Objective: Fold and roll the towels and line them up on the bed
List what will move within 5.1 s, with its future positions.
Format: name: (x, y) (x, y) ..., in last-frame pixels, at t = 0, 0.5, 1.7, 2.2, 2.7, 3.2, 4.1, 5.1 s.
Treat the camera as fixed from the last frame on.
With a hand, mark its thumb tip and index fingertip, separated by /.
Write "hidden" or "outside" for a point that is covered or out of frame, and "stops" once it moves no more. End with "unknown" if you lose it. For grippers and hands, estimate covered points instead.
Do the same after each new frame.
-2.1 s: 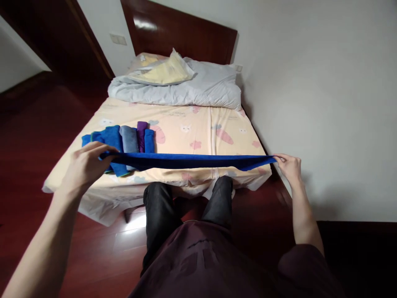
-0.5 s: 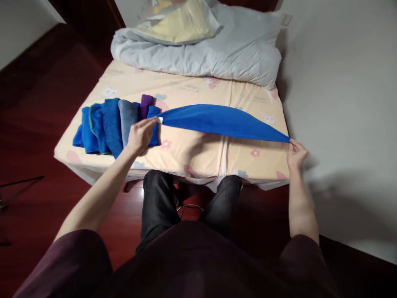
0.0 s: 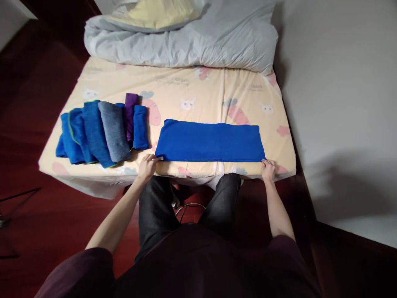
left hand: (156, 162)/(162, 159) (166, 158)/(170, 150) (191, 154)/(193, 143) (206, 153)/(204, 144) (220, 155)/(224, 147) (174, 149)/(176, 142) (213, 144)/(214, 137) (171, 132)/(167, 124)
right hand: (263, 164)/(260, 161) (250, 160)/(249, 156) (247, 153)/(249, 145) (251, 154)/(253, 145) (250, 154)/(253, 145) (250, 153)/(253, 145) (250, 153)/(253, 145) (224, 143)/(226, 136)

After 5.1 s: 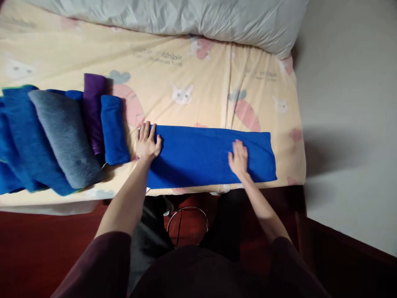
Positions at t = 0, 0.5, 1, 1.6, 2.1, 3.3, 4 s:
left hand: (160, 136)/(155, 124) (160, 136)/(156, 123) (163, 136)/(157, 123) (155, 174)/(148, 160) (146, 220)/(135, 207) (145, 220)/(135, 207) (217, 143)/(219, 136)
right hand: (231, 153)/(233, 142) (219, 145)/(220, 133) (261, 141)/(265, 132) (265, 164)/(267, 154) (224, 216)/(227, 203) (219, 184)/(218, 185) (217, 184)/(213, 181)

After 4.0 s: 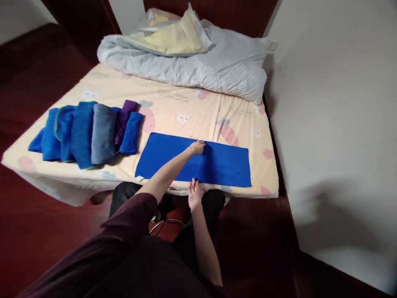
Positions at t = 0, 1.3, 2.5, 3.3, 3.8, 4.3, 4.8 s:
blue towel: (198, 161) (200, 161) (186, 158) (143, 225) (166, 128) (176, 159) (180, 158)
left hand: (203, 150)/(206, 147) (206, 135)/(208, 134) (106, 57)/(114, 49) (61, 175)/(82, 158) (113, 102)/(114, 92) (148, 179)/(148, 172) (148, 177)/(148, 174)
right hand: (198, 182)/(196, 180) (204, 185)/(201, 188) (269, 158)/(272, 147) (218, 187)/(223, 177) (212, 129)/(223, 125) (193, 181)/(200, 184) unknown

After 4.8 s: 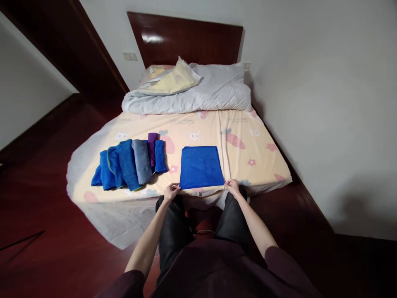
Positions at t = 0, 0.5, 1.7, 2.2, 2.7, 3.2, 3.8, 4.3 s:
left hand: (181, 187)/(180, 185) (184, 191)/(180, 190) (187, 151)/(188, 151) (186, 150)/(188, 150) (186, 152)/(186, 152) (185, 149)/(185, 149) (196, 156)/(193, 149) (188, 181)/(186, 172)

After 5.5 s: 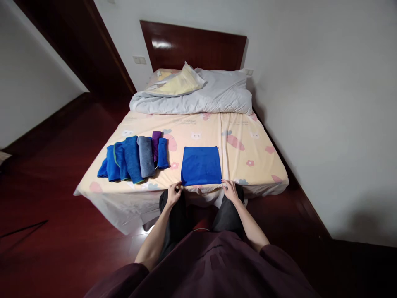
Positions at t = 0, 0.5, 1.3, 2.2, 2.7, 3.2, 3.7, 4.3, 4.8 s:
right hand: (224, 187)/(220, 180) (222, 188)/(220, 182) (223, 186)/(216, 181) (221, 177)/(222, 182) (221, 177)/(221, 179) (221, 177)/(221, 179) (221, 177)/(221, 179) (217, 184)/(215, 178) (220, 182)/(215, 177)

